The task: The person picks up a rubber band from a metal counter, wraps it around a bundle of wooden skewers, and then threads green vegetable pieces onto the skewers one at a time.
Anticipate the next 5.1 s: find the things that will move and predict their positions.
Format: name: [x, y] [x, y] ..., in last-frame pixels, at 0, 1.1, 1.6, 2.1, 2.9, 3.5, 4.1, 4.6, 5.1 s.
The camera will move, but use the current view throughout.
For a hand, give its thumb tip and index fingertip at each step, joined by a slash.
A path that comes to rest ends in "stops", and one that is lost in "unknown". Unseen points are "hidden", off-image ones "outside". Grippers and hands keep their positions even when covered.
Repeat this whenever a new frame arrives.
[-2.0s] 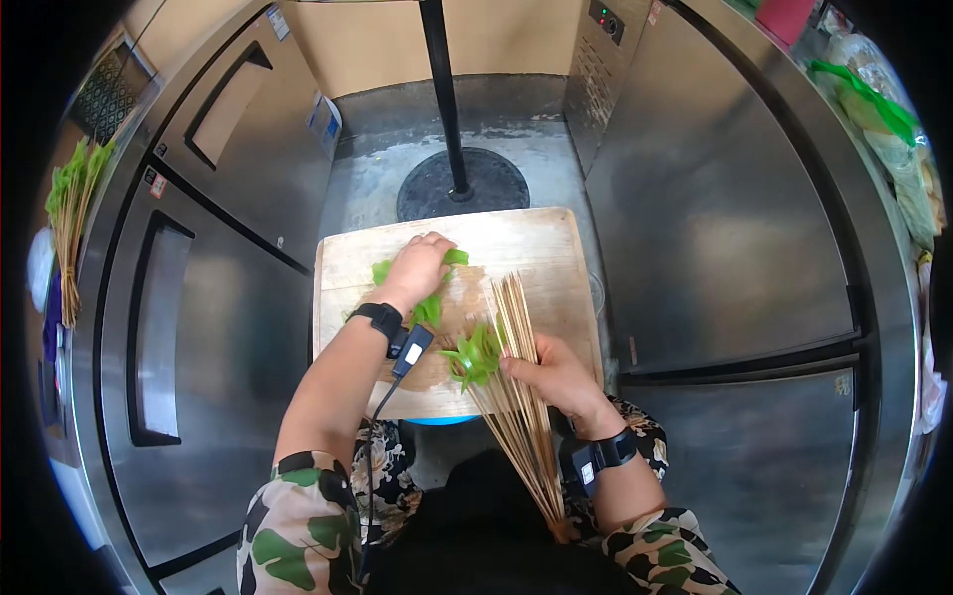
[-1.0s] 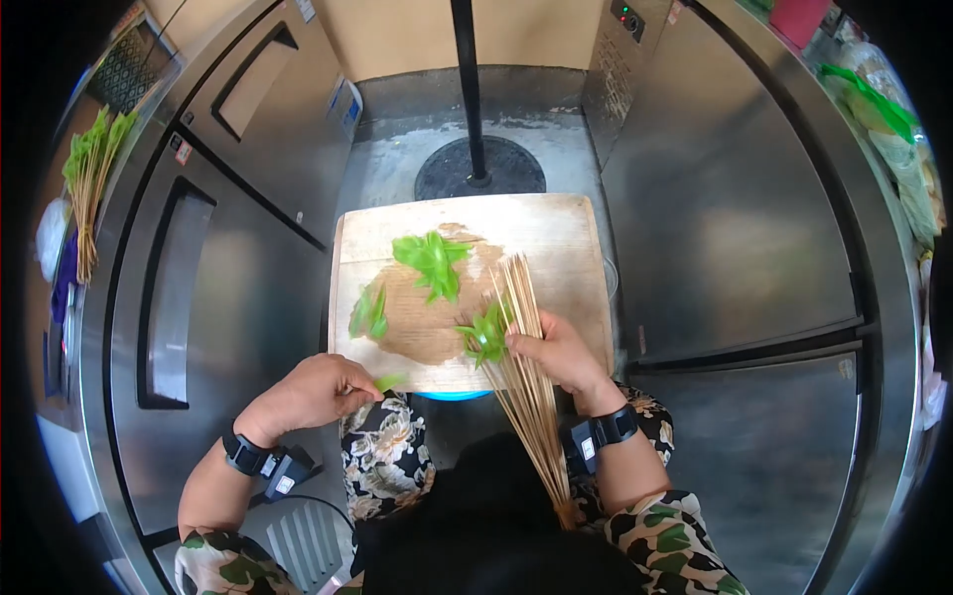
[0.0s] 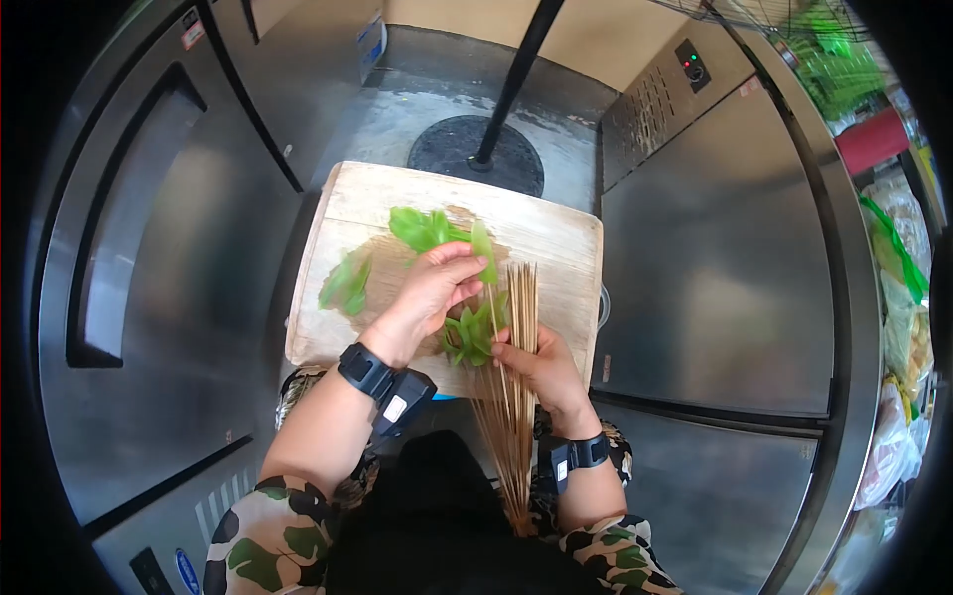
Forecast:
green vegetable slice: [484, 253] [493, 289] [496, 281] [495, 296] [503, 323] [500, 324] hidden hidden hidden
green vegetable slice: hidden hidden hidden hidden hidden [408, 222] [416, 221] [437, 222] [468, 237]
left hand: [482, 260]/[480, 252] [494, 276]/[497, 276] [482, 262]/[489, 257] [491, 275]/[486, 264] [498, 315]/[487, 313] [457, 265]/[458, 251] [412, 252]/[418, 228] [439, 236]/[435, 233] [476, 256]/[474, 232]
right hand: [497, 347]/[499, 340] [498, 355]/[502, 349] [500, 352]/[505, 345] [498, 350]/[502, 343] [505, 352]/[506, 338] [518, 348]/[514, 343] [512, 352]/[511, 345] [503, 354]/[503, 346] [489, 354]/[489, 346]

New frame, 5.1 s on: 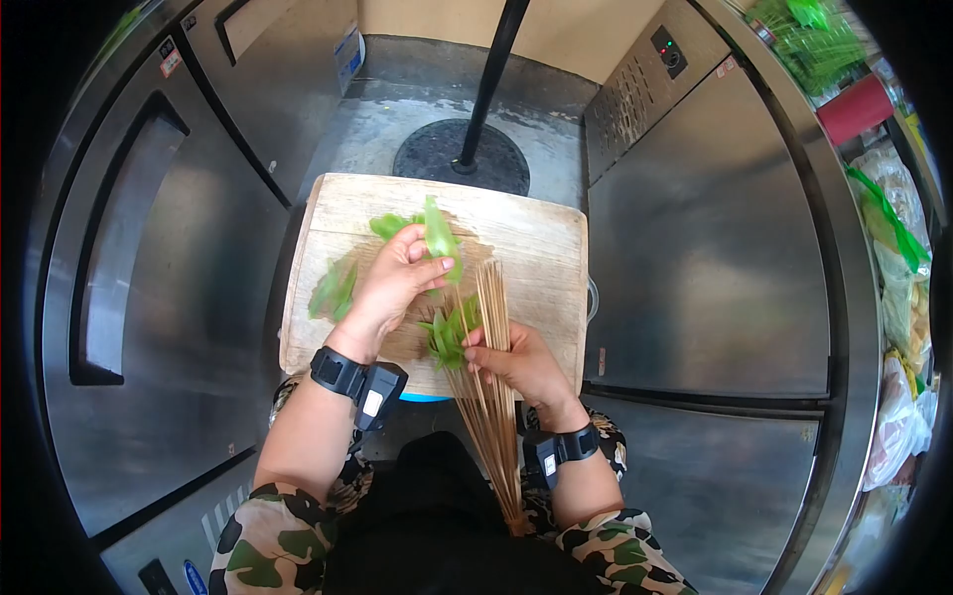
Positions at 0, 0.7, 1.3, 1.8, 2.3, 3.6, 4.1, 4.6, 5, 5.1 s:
green vegetable slice: [441, 238] [453, 266] [462, 277] [461, 277] [478, 304] [479, 318] stops
left hand: [451, 256]/[449, 233] [453, 261]/[455, 254] [451, 262]/[456, 254] [453, 260]/[451, 256] [469, 294]/[459, 288] [476, 316]/[470, 308] [399, 243]/[382, 229] [402, 252]/[383, 225] [394, 258]/[379, 231] [396, 262]/[381, 234]
right hand: [470, 352]/[470, 344] [469, 354]/[469, 346] [474, 352]/[474, 343] [472, 352]/[475, 345] [478, 347]/[480, 330] [494, 356]/[489, 357] [499, 351]/[492, 354] [494, 350]/[487, 350] [494, 349]/[486, 339] [491, 348]/[484, 338]

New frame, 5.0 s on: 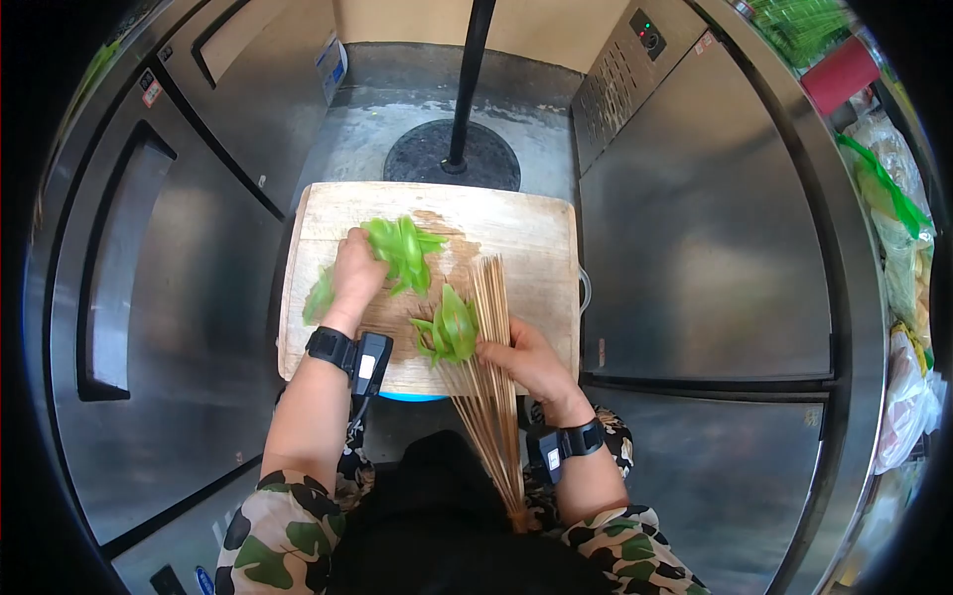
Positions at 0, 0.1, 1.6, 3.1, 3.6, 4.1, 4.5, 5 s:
green vegetable slice: [380, 237] [381, 238] [434, 288] [428, 254] [423, 262] [439, 287] stops
left hand: [382, 262]/[366, 236] [384, 265]/[368, 239] [410, 261]/[417, 262] [426, 262]/[433, 250] [425, 263]/[429, 244] [438, 277]/[446, 271] [418, 259]/[429, 249] [429, 268]/[436, 262]
right hand: [479, 345]/[472, 335] [476, 344]/[469, 335] [461, 342]/[456, 328] [458, 349]/[461, 344] stops

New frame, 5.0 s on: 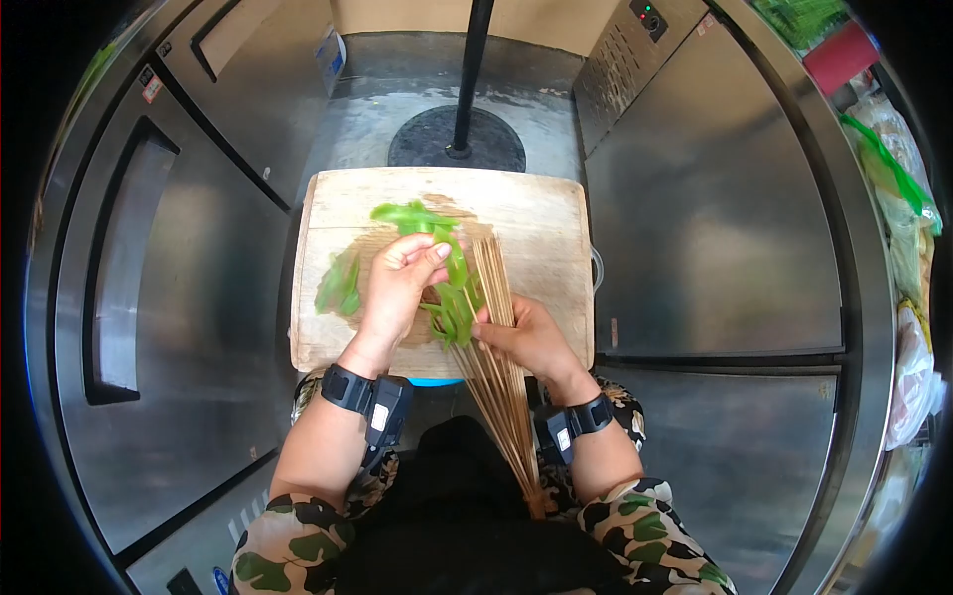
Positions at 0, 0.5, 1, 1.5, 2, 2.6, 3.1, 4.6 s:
bundle of wooden skewers: [499, 372] [504, 371] [510, 371] [513, 374] [515, 373] [511, 377] [517, 383] [496, 376]
green vegetable slice: [453, 260] [456, 272] [479, 295] [481, 293] [469, 304] [469, 305] [475, 309] hidden
green vegetable slice: [389, 213] [389, 213] [389, 213] [389, 213] [389, 213] [398, 210] [427, 263] [459, 274]
left hand: [444, 249]/[451, 242] [449, 252]/[445, 248] [475, 283]/[464, 284] [479, 284]/[469, 284] [427, 234]/[427, 232] [381, 224]/[386, 210] [424, 259]/[436, 258] [456, 256]/[459, 255]
right hand: [474, 329]/[479, 325] [480, 327]/[483, 322] [485, 323]/[491, 320] [497, 319]/[500, 311] [508, 321]/[499, 320] [499, 325]/[489, 313] [498, 326]/[488, 312] [475, 328]/[479, 327]

